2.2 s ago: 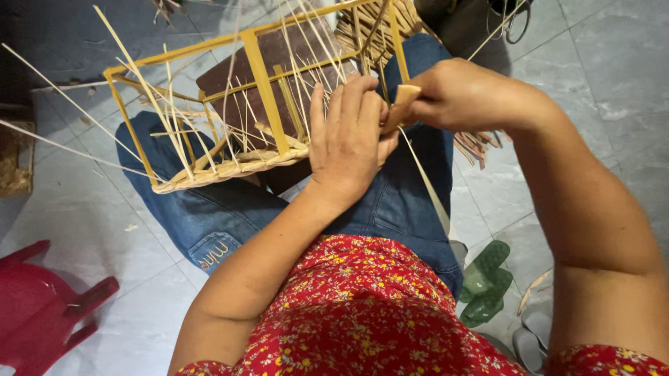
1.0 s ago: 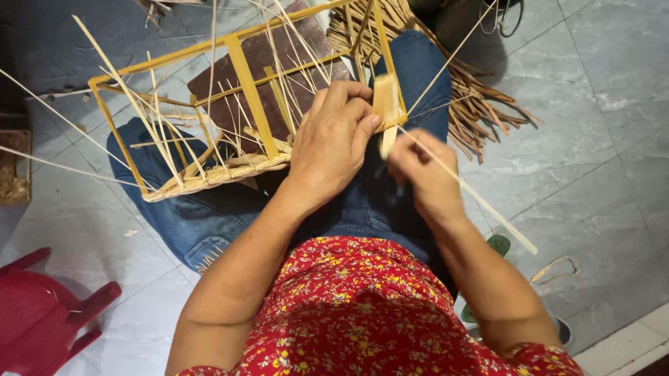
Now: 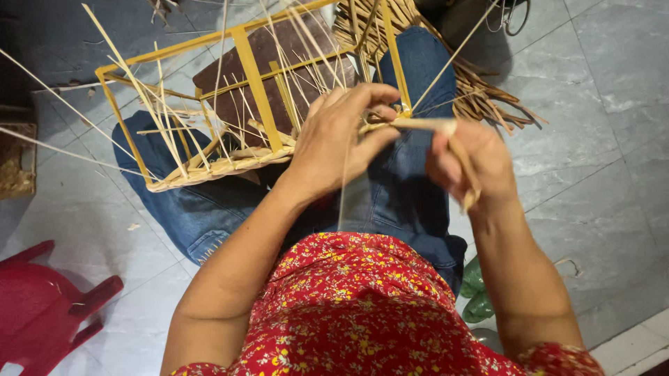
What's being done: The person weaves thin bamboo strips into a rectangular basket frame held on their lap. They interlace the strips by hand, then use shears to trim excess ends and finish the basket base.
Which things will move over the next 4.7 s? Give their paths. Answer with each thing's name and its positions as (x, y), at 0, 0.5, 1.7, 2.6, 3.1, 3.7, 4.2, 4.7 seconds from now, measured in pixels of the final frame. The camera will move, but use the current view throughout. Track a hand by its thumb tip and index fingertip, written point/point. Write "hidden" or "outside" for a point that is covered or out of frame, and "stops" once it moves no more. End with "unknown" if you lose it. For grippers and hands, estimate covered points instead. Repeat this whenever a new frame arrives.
flat dried weaving strand: (447, 134) (411, 73) (398, 104) (412, 168) (444, 140) (384, 57) (397, 102) (437, 128)
left hand: (396, 136)/(393, 105) (399, 134)/(387, 108) (390, 131)/(379, 115) (390, 123)/(377, 121) (394, 120)/(384, 115) (399, 115)/(387, 99) (398, 117)/(391, 111) (394, 135)/(395, 118)
right hand: (461, 128)/(436, 148) (431, 36)/(420, 36) (407, 121)/(407, 113) (436, 195)/(430, 196) (458, 142)/(458, 162) (449, 63)/(412, 82) (407, 95)/(397, 66) (445, 130)/(449, 124)

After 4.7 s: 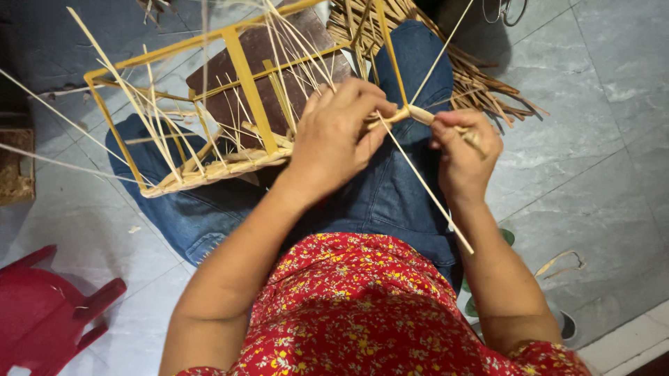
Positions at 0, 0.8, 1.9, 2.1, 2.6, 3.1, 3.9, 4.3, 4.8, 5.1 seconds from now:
flat dried weaving strand: (434, 121) (408, 117) (397, 117) (394, 116) (385, 109) (375, 114) (348, 100) (347, 105) (357, 116) (362, 121)
left hand: (388, 131)/(388, 113) (387, 128)/(376, 114) (369, 113)/(378, 105) (373, 116)/(375, 104) (366, 93)/(357, 83) (353, 111)/(352, 104) (299, 63)/(306, 36) (345, 141)/(324, 112) (365, 132)/(347, 113) (364, 134)/(349, 111)
right hand: (442, 123)/(446, 117) (410, 126)/(414, 122) (389, 118)/(401, 119) (389, 117)/(399, 121) (401, 124)/(419, 109) (388, 122)/(399, 105) (360, 94)/(362, 82) (360, 98)/(358, 90) (375, 106)/(368, 98) (380, 108)/(374, 108)

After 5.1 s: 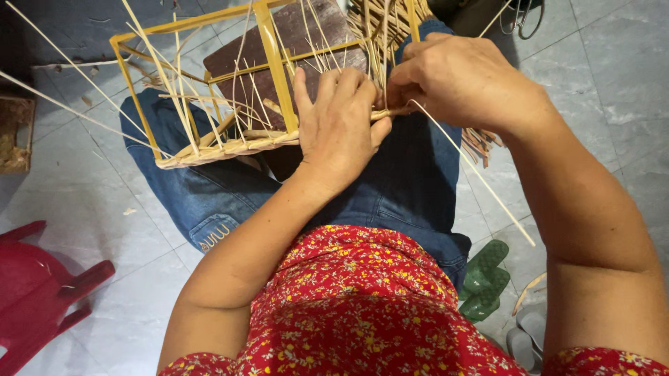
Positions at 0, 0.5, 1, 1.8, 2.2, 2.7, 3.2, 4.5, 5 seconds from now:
flat dried weaving strand: (387, 111) hidden hidden (380, 129) (378, 124) (379, 124) (370, 114) hidden hidden
left hand: (387, 124)/(377, 98) (385, 119)/(376, 104) (385, 120)/(386, 122) (367, 159)/(366, 148) (370, 143)/(356, 138) (356, 129)/(342, 105) (369, 117)/(360, 108) (358, 101)/(353, 87) (359, 137)/(361, 100)
right hand: (407, 99)/(400, 99) (395, 114)/(391, 95) (400, 106)/(389, 94) (383, 136)/(376, 139) (383, 133)/(377, 130) (385, 127)/(392, 123) (385, 119)/(391, 117) (403, 126)/(414, 115) (404, 115)/(407, 84)

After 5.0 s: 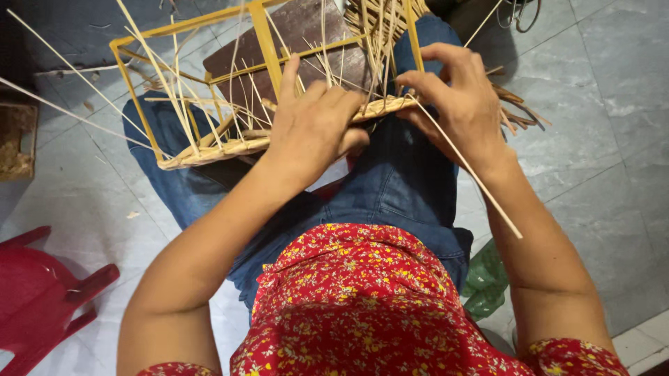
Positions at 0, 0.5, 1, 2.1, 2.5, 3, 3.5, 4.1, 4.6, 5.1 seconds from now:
yellow basket frame with woven base: (270, 73) (277, 70) (285, 66) (368, 104) (340, 126) (285, 133) (295, 118) (318, 80) (326, 41) (316, 4)
metal shears: (517, 10) (517, 10) (517, 10) (517, 10) (517, 10) (517, 10) outside outside (532, 43) outside
left hand: (359, 138)/(361, 101) (322, 147)/(315, 109) (241, 165)/(216, 129) (36, 117)/(39, 114) (70, 125)/(84, 121) (144, 176)/(182, 165) (181, 155)/(180, 137) (151, 164)/(154, 148) (157, 64)/(173, 44) unknown
right hand: (404, 116)/(406, 85) (420, 119)/(434, 87) (276, 155)/(260, 125) (597, 117)/(584, 105) (536, 87)/(505, 71) (537, 72)/(508, 68) (531, 8)/outside (552, 9)/(550, 8) (493, 84)/(508, 52) outside

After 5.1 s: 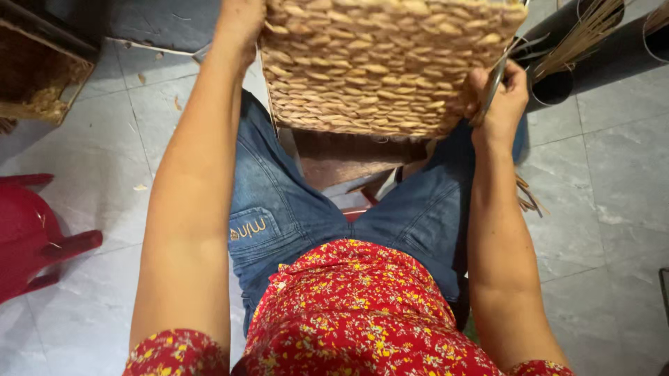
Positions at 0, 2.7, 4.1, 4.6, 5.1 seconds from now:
yellow basket frame with woven base: (382, 57) (373, 72) (369, 85) (374, 75) (380, 64)
metal shears: (493, 84) (501, 57) (390, 158) (509, 117) (518, 101)
right hand: (475, 70)/(496, 62) (485, 65)/(490, 63) (405, 186)/(402, 149) (497, 131)/(500, 120) (509, 115)/(505, 104)

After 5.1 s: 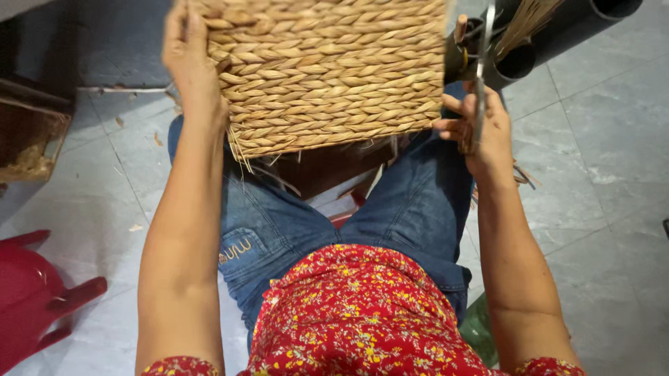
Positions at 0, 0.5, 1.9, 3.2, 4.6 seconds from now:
yellow basket frame with woven base: (329, 68) (341, 92) (322, 151) stops
metal shears: (481, 78) (491, 90) (479, 165) (466, 170) (465, 167)
left hand: (195, 16)/(200, 8) (247, 201)/(246, 193) (422, 110)/(410, 107) (431, 207)/(449, 199) (431, 209)/(445, 197)
right hand: (472, 96)/(468, 83) (478, 104)/(463, 94) (484, 195)/(494, 160) (470, 194)/(478, 159) (470, 197)/(477, 163)

